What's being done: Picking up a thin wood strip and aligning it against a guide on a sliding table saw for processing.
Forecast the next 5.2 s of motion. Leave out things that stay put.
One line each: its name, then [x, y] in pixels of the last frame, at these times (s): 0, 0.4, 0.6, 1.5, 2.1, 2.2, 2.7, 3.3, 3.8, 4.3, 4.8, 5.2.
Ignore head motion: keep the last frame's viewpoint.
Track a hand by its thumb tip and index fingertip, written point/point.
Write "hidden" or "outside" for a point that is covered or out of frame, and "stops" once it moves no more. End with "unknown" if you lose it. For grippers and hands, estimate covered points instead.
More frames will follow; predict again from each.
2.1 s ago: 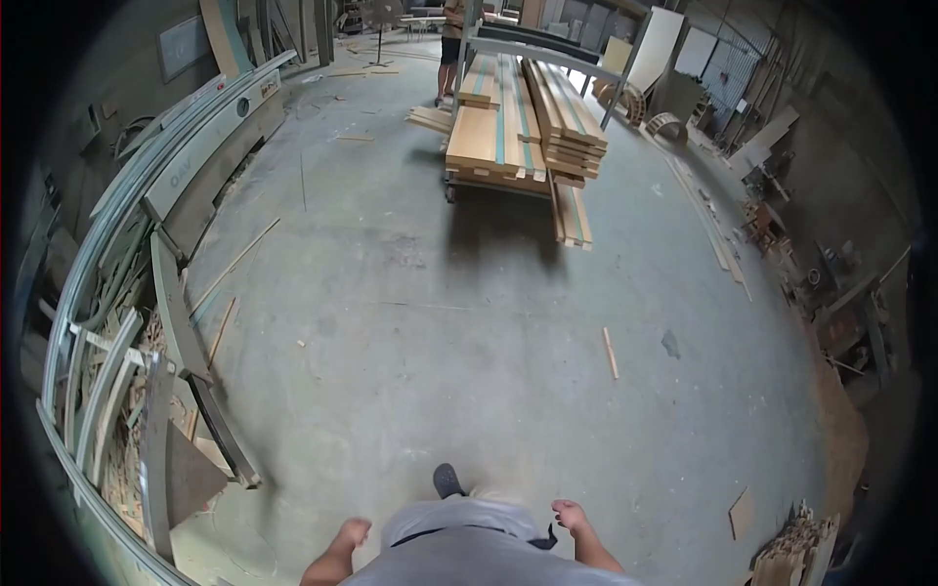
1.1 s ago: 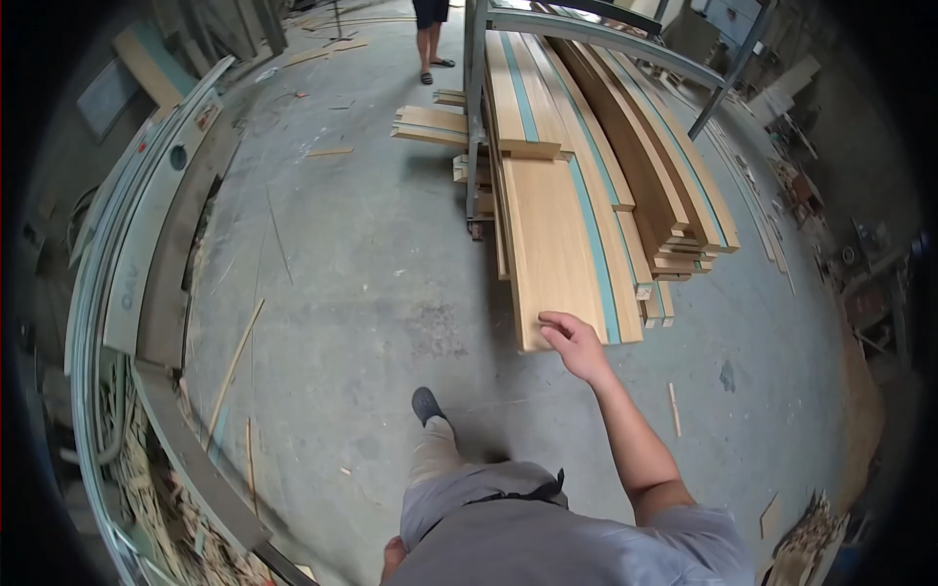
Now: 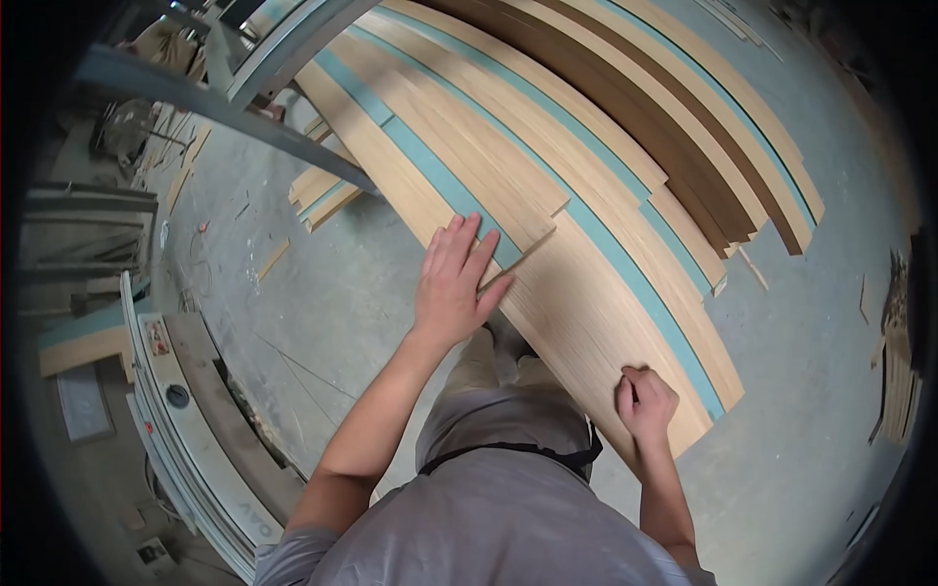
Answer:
left hand: [504, 280]/[494, 235] [512, 278]/[501, 234] [511, 277]/[501, 233] [503, 273]/[494, 230] [512, 270]/[498, 228] [512, 274]/[498, 231] [453, 493]/[455, 493] [516, 527]/[519, 521] [436, 541]/[441, 538] [408, 543]/[413, 540] [379, 563]/[384, 560] outside/[400, 582]
right hand: [630, 380]/[629, 375] [635, 372]/[635, 371] [633, 372]/[634, 371] [629, 370]/[631, 370] [625, 364]/[628, 356] [606, 367]/[608, 354] [464, 421]/[452, 407] [488, 386]/[485, 384] [377, 427]/[382, 422] [307, 439]/[312, 435] [296, 467]/[300, 465] [284, 504]/[287, 498]

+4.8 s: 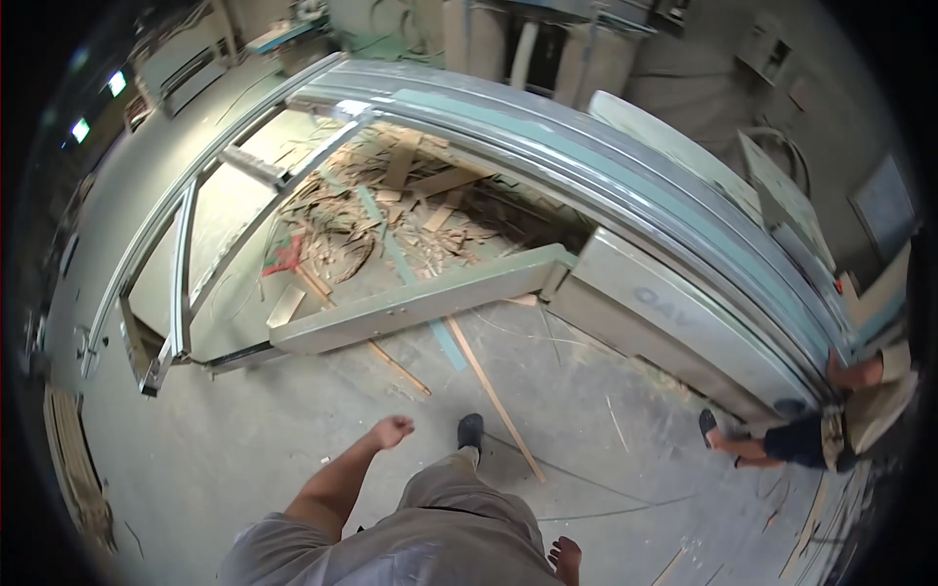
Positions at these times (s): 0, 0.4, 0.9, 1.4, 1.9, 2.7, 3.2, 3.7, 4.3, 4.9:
aluminium sliding saw table with crosscut fence: [601, 168] [601, 168] [601, 168] [601, 168] [601, 168] hidden hidden [76, 176] [481, 57] [481, 57]
left hand: [412, 429]/[412, 425] [360, 440]/[360, 438] outside outside [111, 536]/[115, 534] [124, 495]/[128, 498] [103, 395]/[106, 396] [125, 337]/[130, 339] [147, 299]/[151, 303] [229, 197]/[233, 198]
right hand: [563, 539]/[558, 539] [583, 481]/[583, 478] [475, 500]/[475, 500] [167, 542]/[171, 536] [76, 437]/[78, 429] [62, 333]/[66, 321] [60, 335]/[61, 330] [69, 342]/[73, 351] [125, 253]/[134, 249] [194, 310]/[195, 316]

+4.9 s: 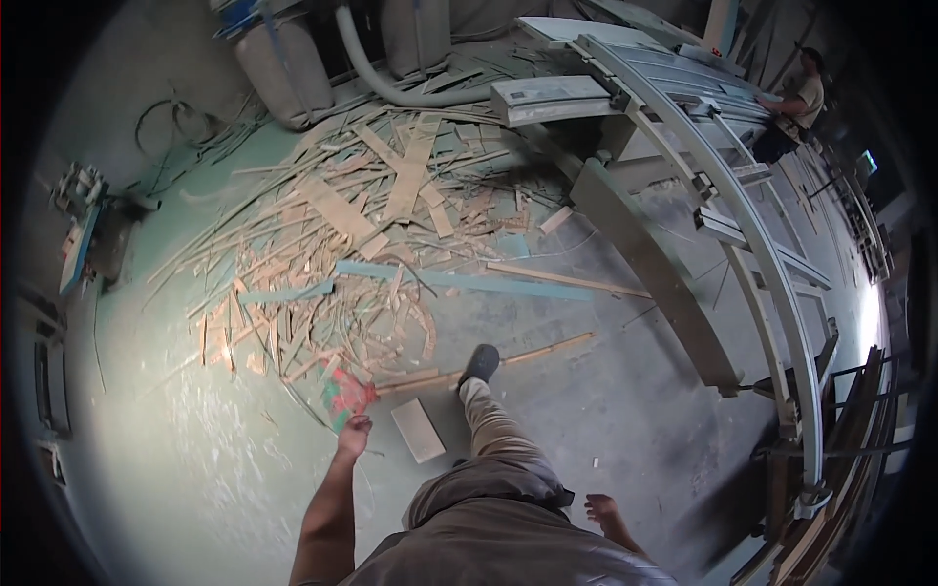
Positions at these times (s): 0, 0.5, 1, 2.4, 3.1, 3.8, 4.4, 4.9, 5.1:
aluminium sliding saw table with crosscut fence: [677, 81] [677, 81] [677, 81] [677, 81] [677, 81] [677, 81] [677, 81] [677, 81] [658, 58]
left hand: [371, 422]/[370, 419] [374, 322]/[377, 316] [341, 259]/[338, 265] [526, 42]/[528, 35] [553, 50]/[555, 43] [555, 50]/[558, 42] [561, 49]/[564, 42] [566, 48]/[569, 42] unknown
right hand: [585, 496]/[583, 499] [552, 283]/[550, 284] [522, 283]/[520, 276] [569, 129]/[573, 146] [571, 134]/[570, 149] [577, 126]/[574, 141] [593, 127]/[597, 140] [617, 52]/[626, 51] [619, 54]/[631, 57]

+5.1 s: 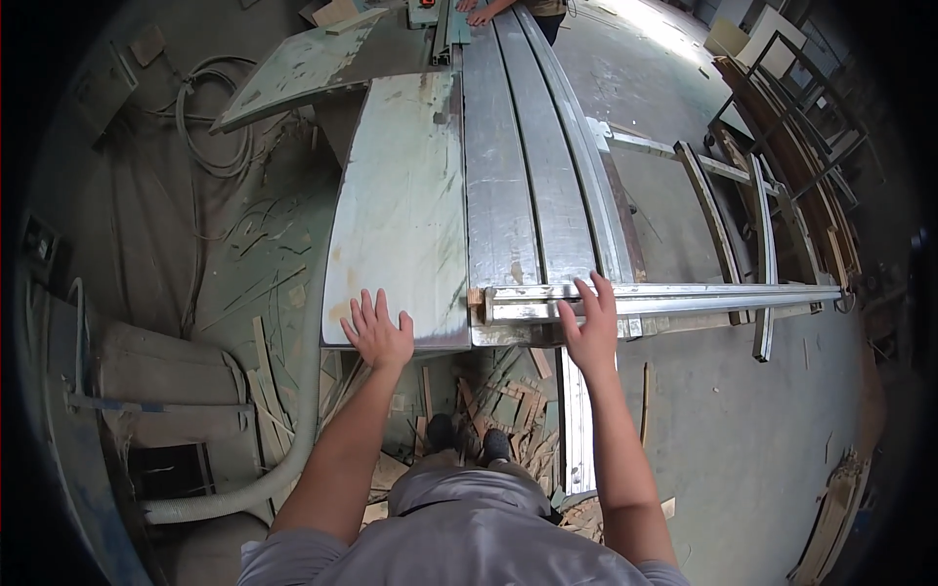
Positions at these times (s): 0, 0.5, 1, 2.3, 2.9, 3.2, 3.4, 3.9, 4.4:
aluminium sliding saw table with crosscut fence: [528, 158] [527, 164] [524, 163] [523, 159] [516, 147] stops
right hand: [563, 308]/[580, 285] [529, 306]/[549, 287] [528, 311]/[549, 293] [528, 313]/[549, 303] [536, 307]/[553, 305] [541, 304]/[555, 310] stops

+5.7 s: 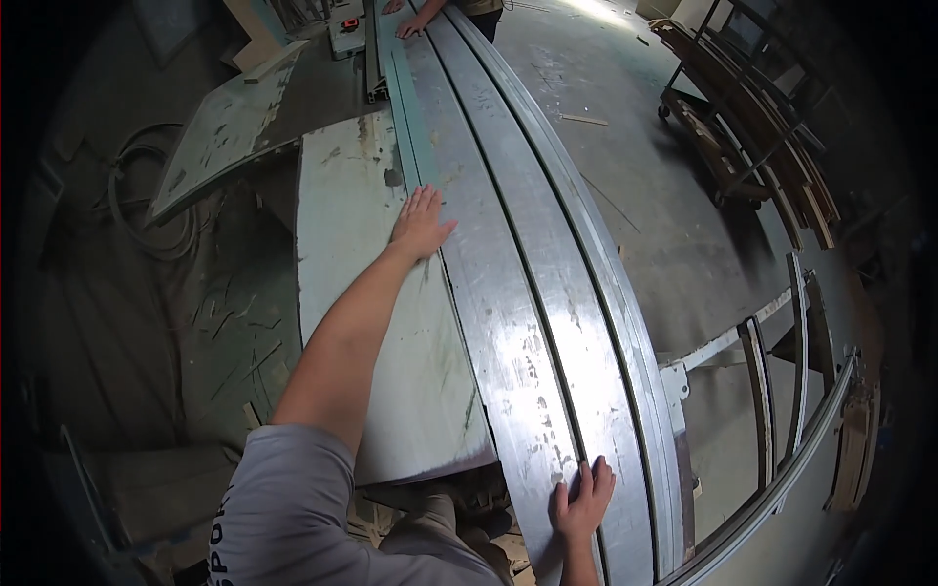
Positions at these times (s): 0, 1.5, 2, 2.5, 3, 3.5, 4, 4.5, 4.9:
aluminium sliding saw table with crosscut fence: [535, 271] [531, 236] [531, 232] [523, 220] [505, 208] [505, 194] [502, 186] stops
long thin teal wood strip: [406, 105] hidden [394, 54] [384, 64] [376, 73] [366, 61] [364, 56] [364, 41] [369, 41]
right hand: [563, 487]/[591, 466] [567, 494]/[600, 465] [572, 494]/[606, 465] [546, 380]/[561, 356] [454, 228]/[451, 207] [415, 214]/[424, 196] [416, 215]/[423, 196] [420, 227]/[423, 200] [424, 229]/[426, 201]

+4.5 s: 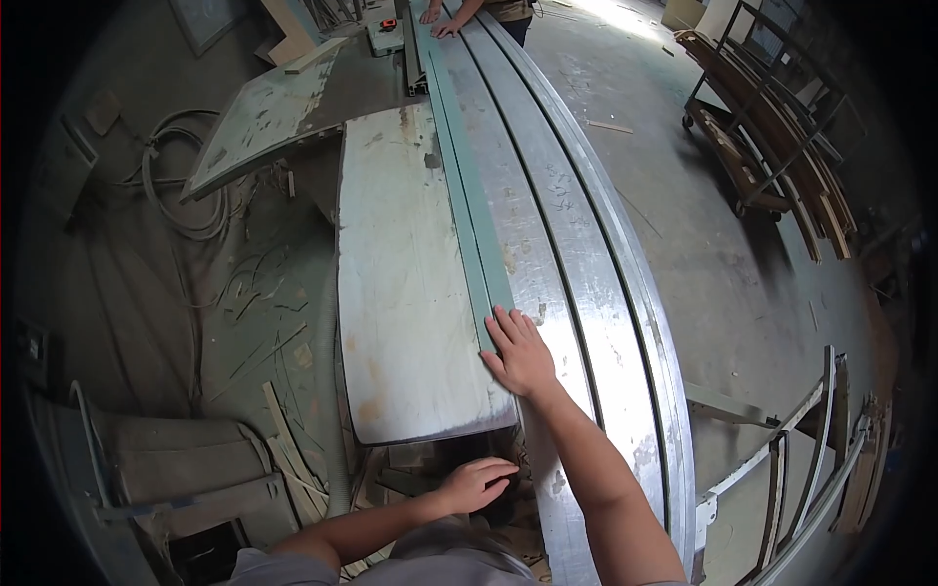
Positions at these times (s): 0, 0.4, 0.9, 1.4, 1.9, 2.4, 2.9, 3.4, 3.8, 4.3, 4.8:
aluminium sliding saw table with crosscut fence: [583, 308] [586, 312] [586, 309] [589, 302] [584, 288] [586, 272] [596, 273] [596, 266] [598, 263] [603, 279] [616, 337]
long thin teal wood strip: [462, 183] [465, 186] [462, 185] [461, 181] [456, 173] [450, 160] [442, 155] [434, 147] [432, 147] [432, 150] [442, 193]
left hand: [508, 482]/[516, 471] [490, 421]/[499, 415] [482, 367]/[482, 346] [482, 367]/[490, 370] [490, 340]/[498, 336] [495, 353]/[503, 350] [485, 355]/[493, 353] [485, 360]/[493, 358] [483, 367]/[492, 363] [484, 384]/[493, 377] [492, 428]/[505, 421]
right hand: [487, 353]/[492, 319] [491, 357]/[495, 322] [492, 358]/[494, 324] [494, 362]/[496, 327] [494, 370]/[498, 331] [495, 384]/[502, 338] [491, 392]/[498, 343] [491, 399]/[496, 347] [488, 407]/[494, 355] [487, 414]/[498, 362] [506, 458]/[520, 404]

